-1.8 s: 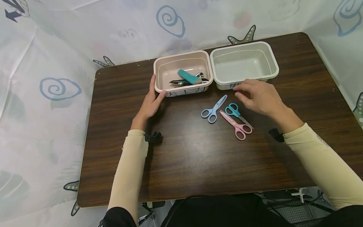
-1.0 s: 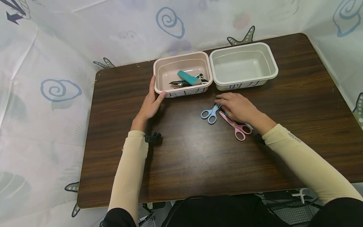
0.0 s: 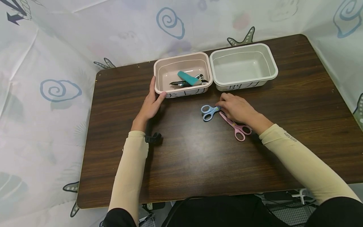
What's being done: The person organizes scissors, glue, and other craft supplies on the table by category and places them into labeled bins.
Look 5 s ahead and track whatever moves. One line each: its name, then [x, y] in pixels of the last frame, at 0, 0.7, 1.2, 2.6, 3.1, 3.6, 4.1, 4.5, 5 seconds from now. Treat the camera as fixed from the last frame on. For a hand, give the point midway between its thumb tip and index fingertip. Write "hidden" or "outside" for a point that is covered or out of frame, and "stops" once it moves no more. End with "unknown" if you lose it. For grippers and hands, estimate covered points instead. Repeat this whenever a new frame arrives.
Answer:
light blue scissors: [216, 110] [216, 111] [222, 89] [236, 79] [234, 80] stops
right hand: [214, 107] [215, 110] [224, 89] [237, 75] [235, 77] [235, 78] [233, 85] [231, 111] [227, 132]

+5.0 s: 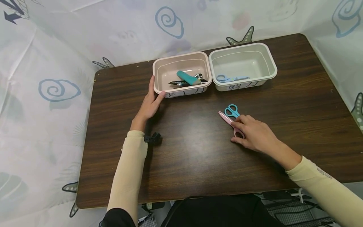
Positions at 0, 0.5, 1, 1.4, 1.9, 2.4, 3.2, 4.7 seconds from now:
pink scissors: [234, 125] [233, 127] [232, 129] [229, 133] [237, 111] [246, 84] [242, 77] [238, 75]
right hand: [226, 132] [227, 132] [227, 135] [224, 138] [231, 117] [242, 90] [235, 75] [239, 92]

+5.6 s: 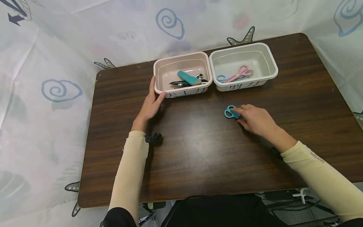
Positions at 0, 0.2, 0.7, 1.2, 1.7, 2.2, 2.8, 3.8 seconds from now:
teal-handled scissors: [238, 115] [237, 116] [237, 117] [232, 127] [229, 118] [239, 85] [239, 77] [237, 78]
right hand: [230, 116] [230, 116] [230, 117] [224, 127] [222, 118] [232, 86] [234, 77] [235, 75]

